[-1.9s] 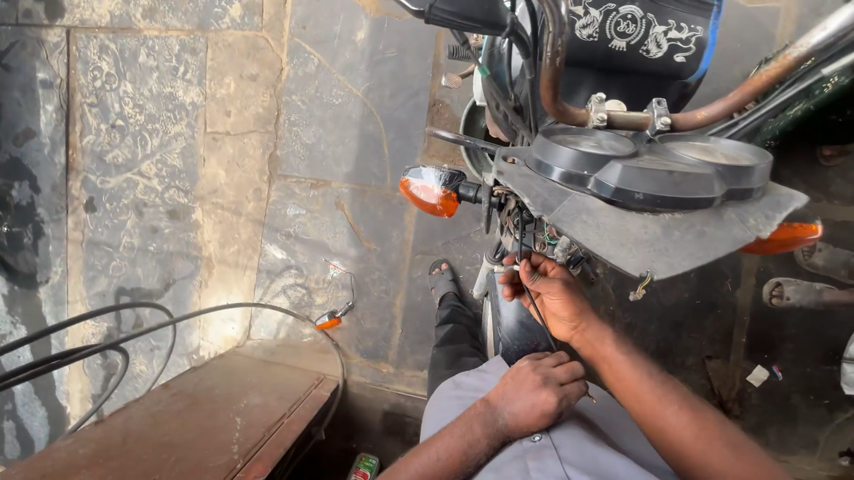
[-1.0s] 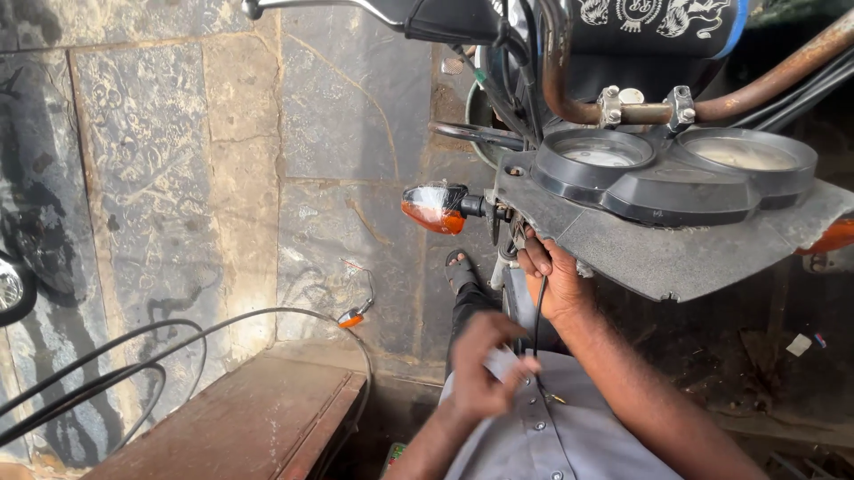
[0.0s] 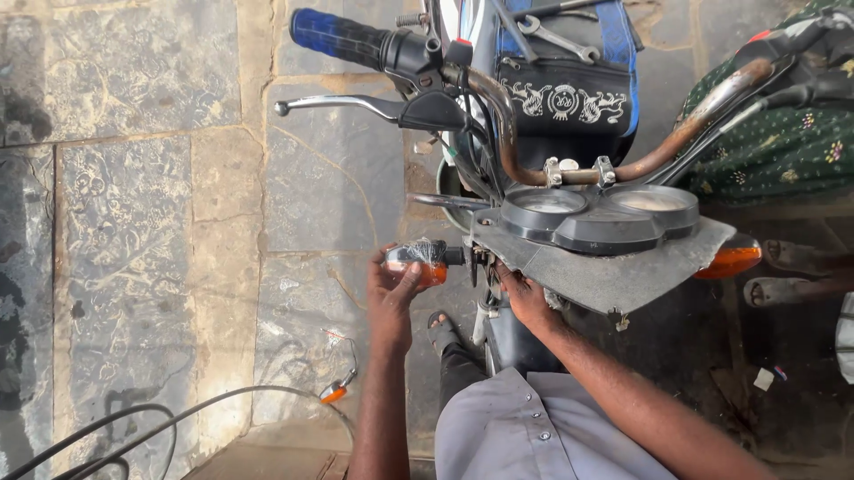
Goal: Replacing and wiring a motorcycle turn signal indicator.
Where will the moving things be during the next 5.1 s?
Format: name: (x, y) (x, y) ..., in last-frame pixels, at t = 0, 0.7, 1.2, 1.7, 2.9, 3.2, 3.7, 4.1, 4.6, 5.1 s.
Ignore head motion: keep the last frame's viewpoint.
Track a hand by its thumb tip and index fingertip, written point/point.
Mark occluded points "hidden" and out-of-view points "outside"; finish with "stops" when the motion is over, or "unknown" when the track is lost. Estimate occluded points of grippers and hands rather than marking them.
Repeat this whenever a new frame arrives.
left hand: (415, 265)/(395, 245) (417, 267)/(395, 246) (416, 267)/(394, 245) (410, 262)/(386, 240) (405, 258)/(390, 236) stops
right hand: (499, 266)/(497, 265) (502, 243)/(501, 259) (503, 245)/(497, 249) (495, 243)/(491, 258) (491, 254)/(487, 255) (489, 254)/(483, 256) (487, 247)/(485, 266) (493, 255)/(491, 243) (487, 248)/(484, 255) (486, 252)/(480, 253)

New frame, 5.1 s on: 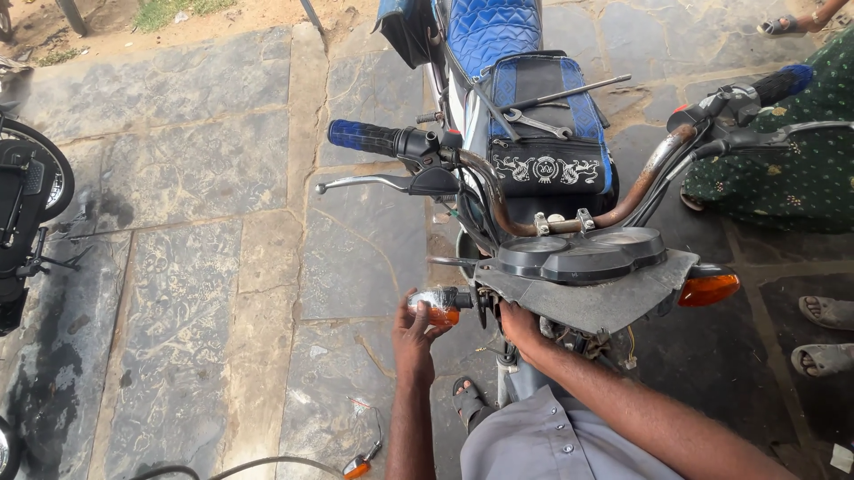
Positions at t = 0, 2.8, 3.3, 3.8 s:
right hand: (503, 309)/(497, 310) outside/(806, 426) (446, 355)/(445, 333) (484, 305)/(482, 294)

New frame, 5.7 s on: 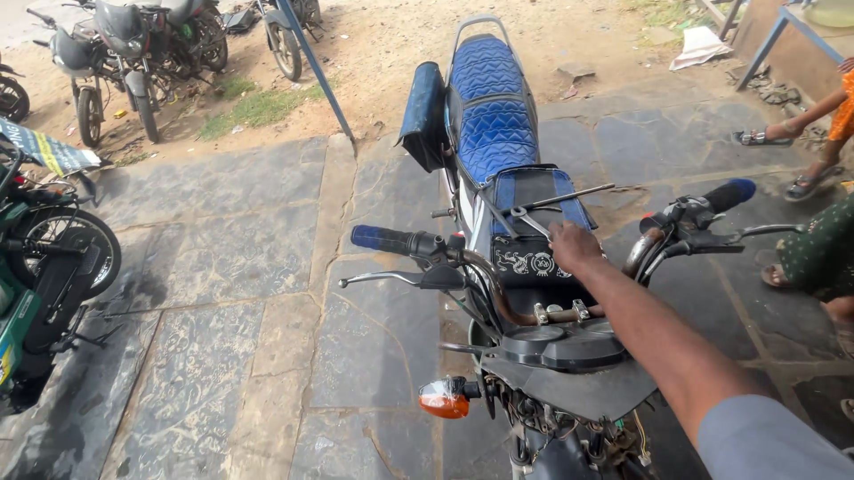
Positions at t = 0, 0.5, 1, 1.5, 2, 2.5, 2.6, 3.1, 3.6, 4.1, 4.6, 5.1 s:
orange turn signal with plastic wrap and wire: (446, 397) (446, 397) (446, 397) (446, 397) (446, 397) (425, 417) (426, 414) (429, 408) stops
silver open-ended wrench: (536, 224) (569, 239) (751, 228) outside (504, 457) (460, 414) (453, 409) (483, 402) (477, 393) (475, 398) (483, 409) (476, 411)
right hand: (546, 245)/(553, 233) (554, 263)/(553, 249) (596, 252)/(575, 246) outside (516, 478)/(510, 472) (496, 430)/(503, 438) (491, 425)/(498, 429) (503, 435)/(507, 412) (496, 415)/(501, 406) (494, 421)/(499, 415) (497, 422)/(492, 408) (488, 429)/(492, 432)

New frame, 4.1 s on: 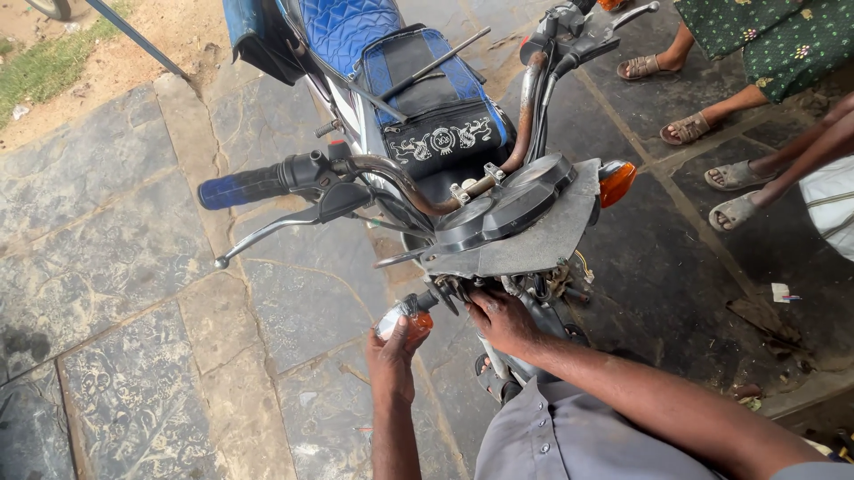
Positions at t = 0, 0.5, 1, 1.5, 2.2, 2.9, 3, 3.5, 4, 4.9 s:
left hand: (402, 319)/(396, 314) (398, 319)/(392, 314) (393, 319)/(389, 314) (384, 320)/(393, 316) stops

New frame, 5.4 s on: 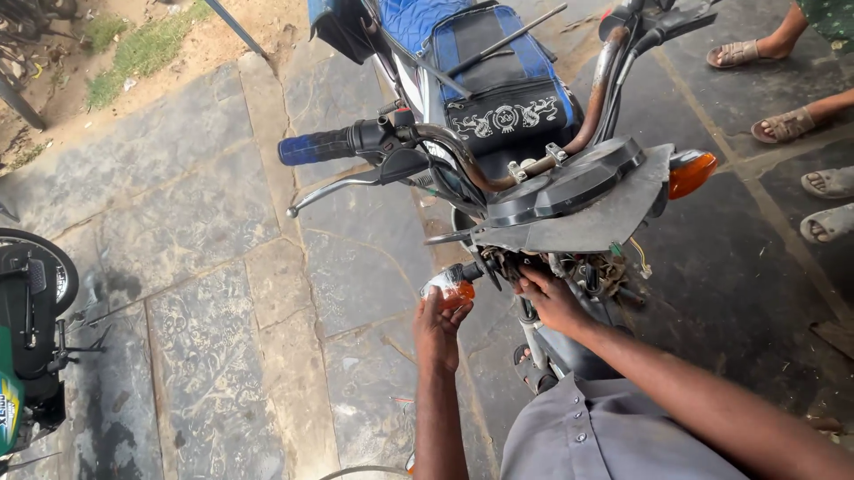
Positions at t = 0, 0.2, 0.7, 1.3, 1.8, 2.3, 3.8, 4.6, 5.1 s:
silver open-ended wrench: (515, 272) (513, 272) (516, 273) (528, 285) (512, 282) (525, 282) (505, 277) (551, 313) (518, 276)
left hand: (431, 290)/(440, 287) (428, 287)/(438, 284) (429, 291)/(441, 286) (427, 287)/(439, 282) (429, 287)/(442, 282) (427, 289)/(439, 286) (422, 293)/(433, 289) (418, 294)/(434, 298) (421, 307)/(424, 302)
right hand: (521, 282)/(515, 269) (515, 284)/(512, 288) (522, 286)/(517, 269) (533, 297)/(528, 285) (512, 290)/(509, 274) (531, 297)/(527, 280) (507, 284)/(501, 278) (564, 327)/(553, 308) (521, 290)/(515, 263)

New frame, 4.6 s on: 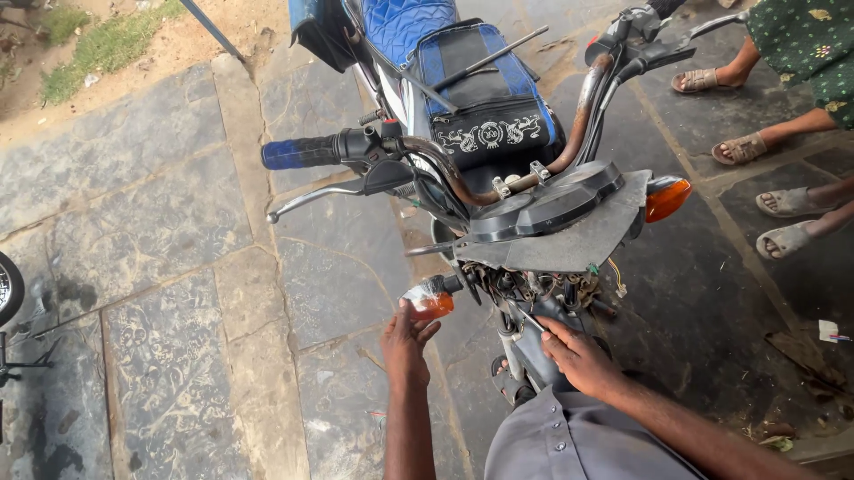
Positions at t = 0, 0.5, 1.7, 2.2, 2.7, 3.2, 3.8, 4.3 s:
silver open-ended wrench: (532, 321) (501, 285) (516, 307) (622, 308) (624, 239) (622, 230) (649, 311) outside
left hand: (401, 303)/(417, 307) (404, 316)/(407, 311) (403, 309)/(408, 304) (396, 310)/(413, 314) (617, 321)/(608, 322) (576, 359)/(573, 363) (499, 318)/(485, 311) (529, 297)/(523, 302)
right hand: (545, 335)/(535, 316) (503, 299)/(498, 272) (531, 320)/(526, 307) (629, 324)/(622, 317) (623, 244)/(635, 244) (624, 242)/(631, 243) (664, 326)/(666, 319) outside

